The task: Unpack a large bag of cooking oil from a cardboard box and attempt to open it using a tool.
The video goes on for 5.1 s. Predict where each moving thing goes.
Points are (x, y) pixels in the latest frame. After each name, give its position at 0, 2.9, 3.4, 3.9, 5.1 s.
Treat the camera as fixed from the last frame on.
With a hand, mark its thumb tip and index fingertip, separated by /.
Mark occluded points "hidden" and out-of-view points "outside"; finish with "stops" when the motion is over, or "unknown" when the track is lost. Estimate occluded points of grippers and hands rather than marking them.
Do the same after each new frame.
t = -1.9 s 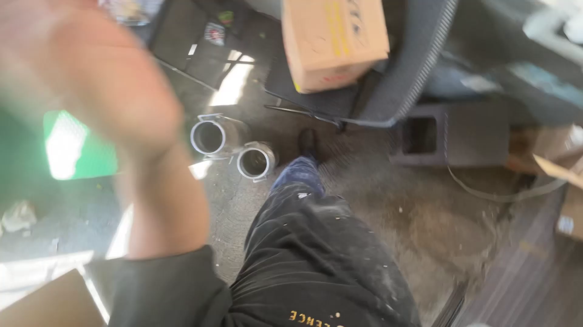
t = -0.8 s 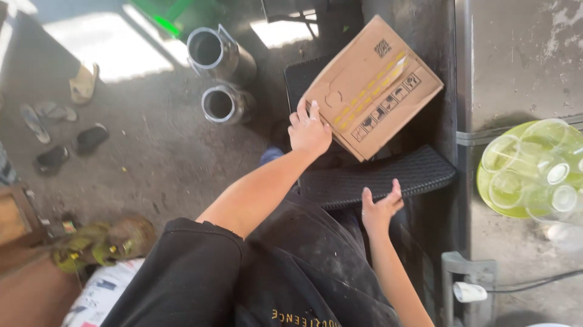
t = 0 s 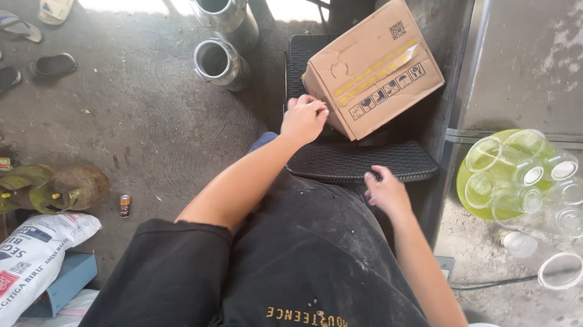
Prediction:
brown cardboard box: (375, 73) (331, 103) (331, 103) (331, 103) (366, 75)
left hand: (322, 113)/(320, 111) (229, 283)/(236, 279) (239, 284)/(246, 281) (242, 281)/(248, 277) (242, 275)/(253, 271)

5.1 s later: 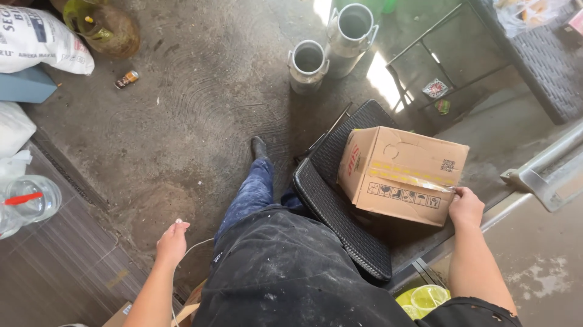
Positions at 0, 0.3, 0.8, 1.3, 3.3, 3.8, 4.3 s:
brown cardboard box: (404, 174) (404, 175) (403, 178) (409, 172) hidden hidden (439, 193)
strip of packing tape: (412, 177) (413, 180) (405, 182) (405, 177) hidden hidden (420, 168)
left hand: (178, 221)/(186, 226) (175, 224)/(184, 228) (179, 218)/(188, 223) (261, 180)/(261, 180) unknown
right hand: (456, 195)/(456, 190) (452, 189)/(451, 185) (447, 194)/(442, 202) (435, 194)/(445, 201) (392, 243)/(397, 244) stops

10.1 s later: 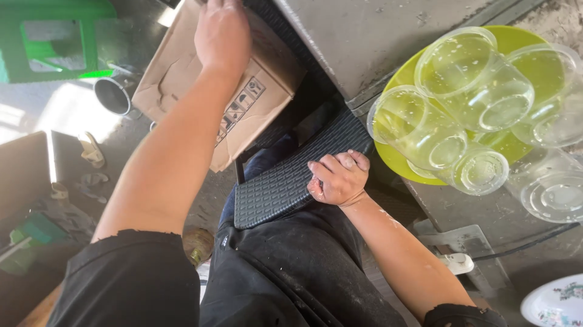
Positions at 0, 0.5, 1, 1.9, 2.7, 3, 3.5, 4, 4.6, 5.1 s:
brown cardboard box: (223, 84) (212, 94) (212, 94) (212, 94) (212, 94) (212, 94) (211, 99) (192, 107) (183, 81) (179, 83)
strip of packing tape: hidden (195, 113) (197, 122) (174, 286) (141, 164) (117, 72) hidden hidden hidden hidden
left hand: (235, 17)/(233, 15) (220, 68)/(210, 58) (173, 133)/(186, 138) (174, 266)/(179, 268) unknown
right hand: (314, 174)/(311, 164) (305, 178)/(301, 172) (306, 185)/(301, 180) (280, 175)/(288, 172) (245, 214)/(249, 206) (240, 205)/(245, 199) (235, 198)/(241, 193) (223, 204)/(230, 198) (163, 151)/(169, 130) (176, 167)/(176, 162)

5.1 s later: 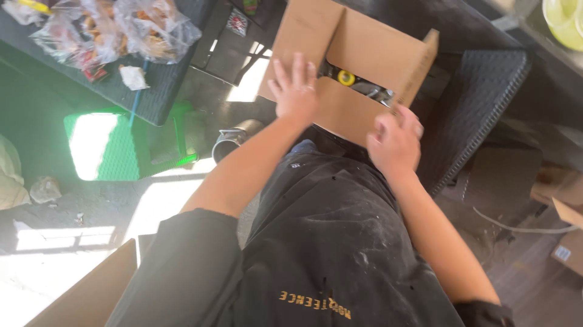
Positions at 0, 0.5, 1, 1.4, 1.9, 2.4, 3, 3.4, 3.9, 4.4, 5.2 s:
brown cardboard box: (353, 73) (371, 79) (365, 86) (358, 85) (361, 88) (364, 82) (373, 80) (379, 76) (371, 75) (373, 85) (365, 109)
left hand: (307, 93)/(308, 62) (337, 87)/(327, 72) (317, 143)/(316, 122) (321, 156)/(315, 100) (326, 153)/(325, 96) (332, 149)/(331, 97) (346, 152)/(336, 95) (343, 153)/(332, 117) (321, 121)/(298, 97) (313, 129)/(283, 116) (311, 144)/(286, 125)
right hand: (378, 135)/(382, 127) (419, 155)/(435, 144) (411, 162)/(436, 144) (399, 142)/(420, 120) (391, 86)/(399, 85) (444, 46)/(458, 28) (403, 54)/(429, 14) (425, 40)/outside (434, 16)/outside (437, 43)/(449, 37) (405, 59)/(401, 69)

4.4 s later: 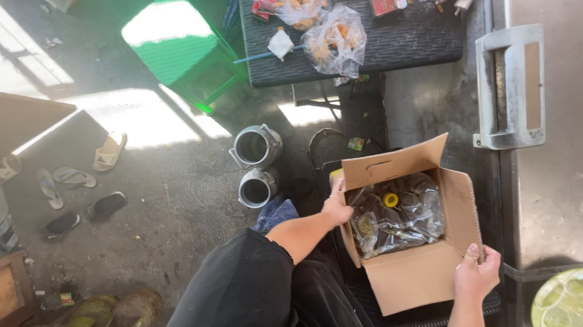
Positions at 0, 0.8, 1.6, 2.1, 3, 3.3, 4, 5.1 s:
brown cardboard box: (405, 220) (378, 222) (411, 220) (415, 215) (411, 219) (408, 220) (421, 213) (432, 205)
clear plastic bag of cooking oil with yellow cap: (399, 213) (399, 213) (399, 213) (399, 213) (399, 213) (399, 213) (413, 211) (425, 210)
left hand: (350, 208)/(336, 175) (334, 213)/(327, 181) (373, 204)/(348, 166) (372, 200)/(358, 160) (388, 199)/(386, 158) (384, 178)/(377, 151) (384, 186)/(376, 157) (396, 211)/(406, 209)
right hand: (474, 244)/(481, 247) (429, 221)/(419, 223) (407, 254)/(447, 271) (410, 255)/(453, 275) (412, 269)/(436, 269) (415, 270)/(443, 262) (392, 210)/(409, 196) (385, 225)/(428, 210)

